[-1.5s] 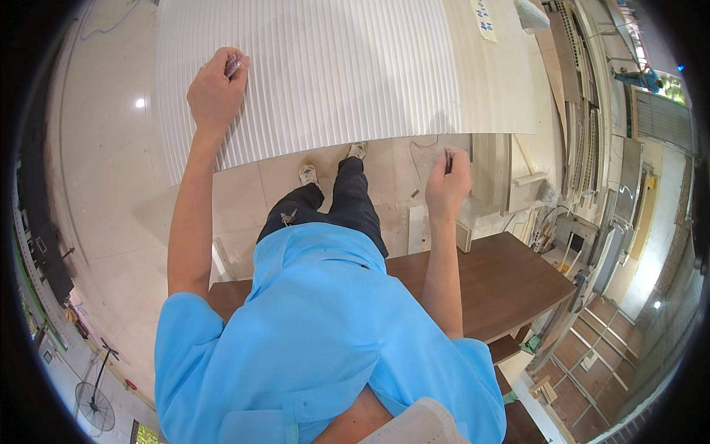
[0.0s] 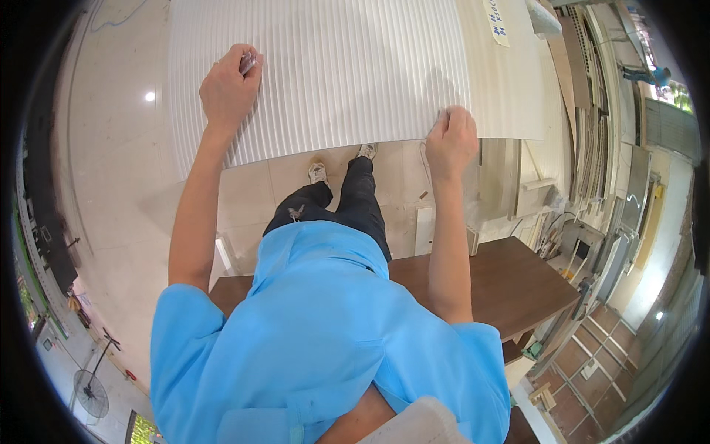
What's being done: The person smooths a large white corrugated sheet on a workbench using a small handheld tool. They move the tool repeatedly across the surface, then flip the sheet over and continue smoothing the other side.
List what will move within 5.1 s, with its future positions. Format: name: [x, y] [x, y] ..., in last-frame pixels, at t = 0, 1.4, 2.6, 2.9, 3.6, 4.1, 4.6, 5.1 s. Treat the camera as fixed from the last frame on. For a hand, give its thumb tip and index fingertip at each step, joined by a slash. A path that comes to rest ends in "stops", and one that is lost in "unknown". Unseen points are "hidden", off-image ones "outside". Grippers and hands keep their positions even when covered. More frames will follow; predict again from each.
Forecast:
folded purple-grey sandpaper strip: [247, 62] [249, 63] [373, 179] [363, 180] [388, 225] [381, 213] [368, 194] [424, 168]
folded purple-brown sandpaper strip: [447, 120] [443, 133] [415, 182] [400, 182] [376, 180] [363, 177] [346, 161] [213, 2]
left hand: [258, 59]/[252, 57] [261, 59]/[254, 55] [394, 193]/[395, 185] [386, 189]/[390, 194] [372, 187]/[381, 190] [366, 198]/[364, 189] [344, 177]/[340, 166] [213, 14]/[204, 15]
right hand: [445, 122]/[446, 125] [440, 125]/[443, 128] [438, 173]/[426, 168] [441, 176]/[424, 166] [381, 233]/[384, 217] [395, 217]/[394, 196] [383, 195]/[376, 182] [447, 159]/[437, 156]

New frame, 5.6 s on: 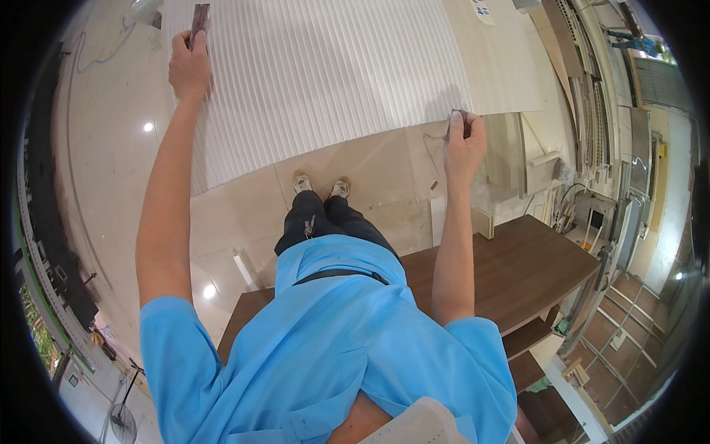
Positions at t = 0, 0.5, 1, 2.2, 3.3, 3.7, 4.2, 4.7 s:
folded purple-grey sandpaper strip: [463, 122] [460, 124] [457, 115] [473, 140] [453, 118] stops
folded purple-brown sandpaper strip: [200, 23] [197, 32] [194, 37] [206, 23] [208, 24] stops
right hand: [458, 115]/[454, 120] [454, 118]/[454, 122] [451, 105]/[455, 112] [460, 136]/[460, 139] [447, 110]/[452, 115] [445, 115]/[450, 119] [450, 106]/[452, 110] [447, 114]/[451, 119]

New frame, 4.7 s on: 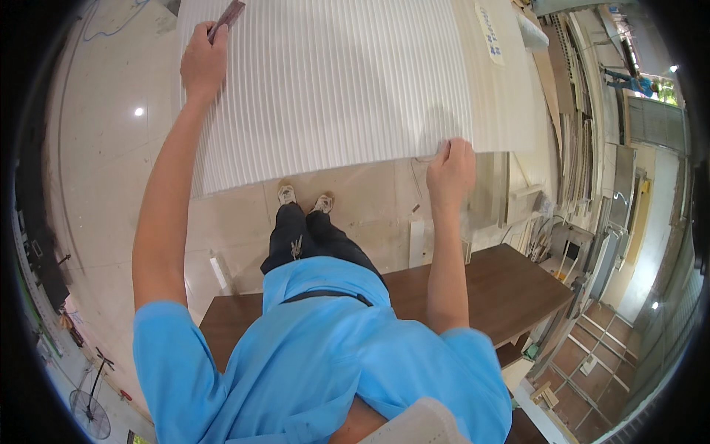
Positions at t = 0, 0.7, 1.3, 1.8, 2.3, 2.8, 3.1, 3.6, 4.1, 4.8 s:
folded purple-grey sandpaper strip: [447, 149] [443, 135] [449, 174] [442, 122] [441, 152] [438, 127] [441, 145] [452, 165] [437, 151] [438, 153]
right hand: [444, 146]/[447, 152] [441, 138]/[443, 143] [444, 159]/[446, 163] [439, 124]/[441, 128] [439, 136]/[440, 140] [437, 125]/[440, 131] [437, 131]/[440, 137] [441, 162]/[441, 167] [434, 137]/[436, 142] [435, 137]/[436, 143]

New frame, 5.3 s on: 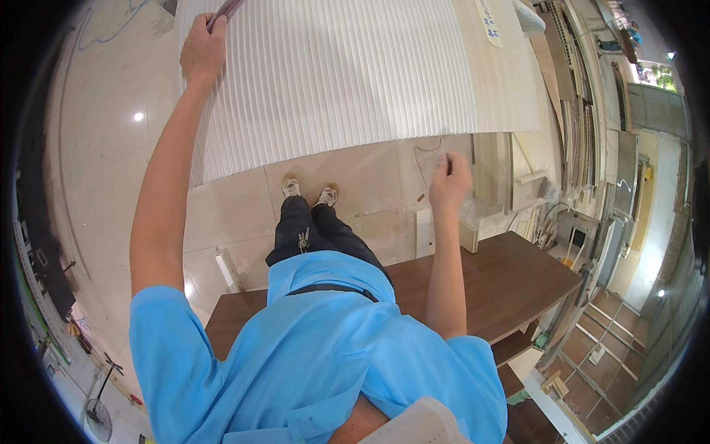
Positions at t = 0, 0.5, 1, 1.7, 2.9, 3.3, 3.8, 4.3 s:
folded purple-grey sandpaper strip: [448, 164] [437, 117] [434, 114] [450, 142] [434, 147] [440, 166] [424, 176] [437, 142]
right hand: [441, 151]/[442, 155] [434, 115]/[436, 119] [435, 113]/[436, 118] [440, 142]/[440, 145] [430, 122]/[432, 128] [431, 153]/[431, 161] [436, 154]/[428, 155] [429, 133]/[432, 136]

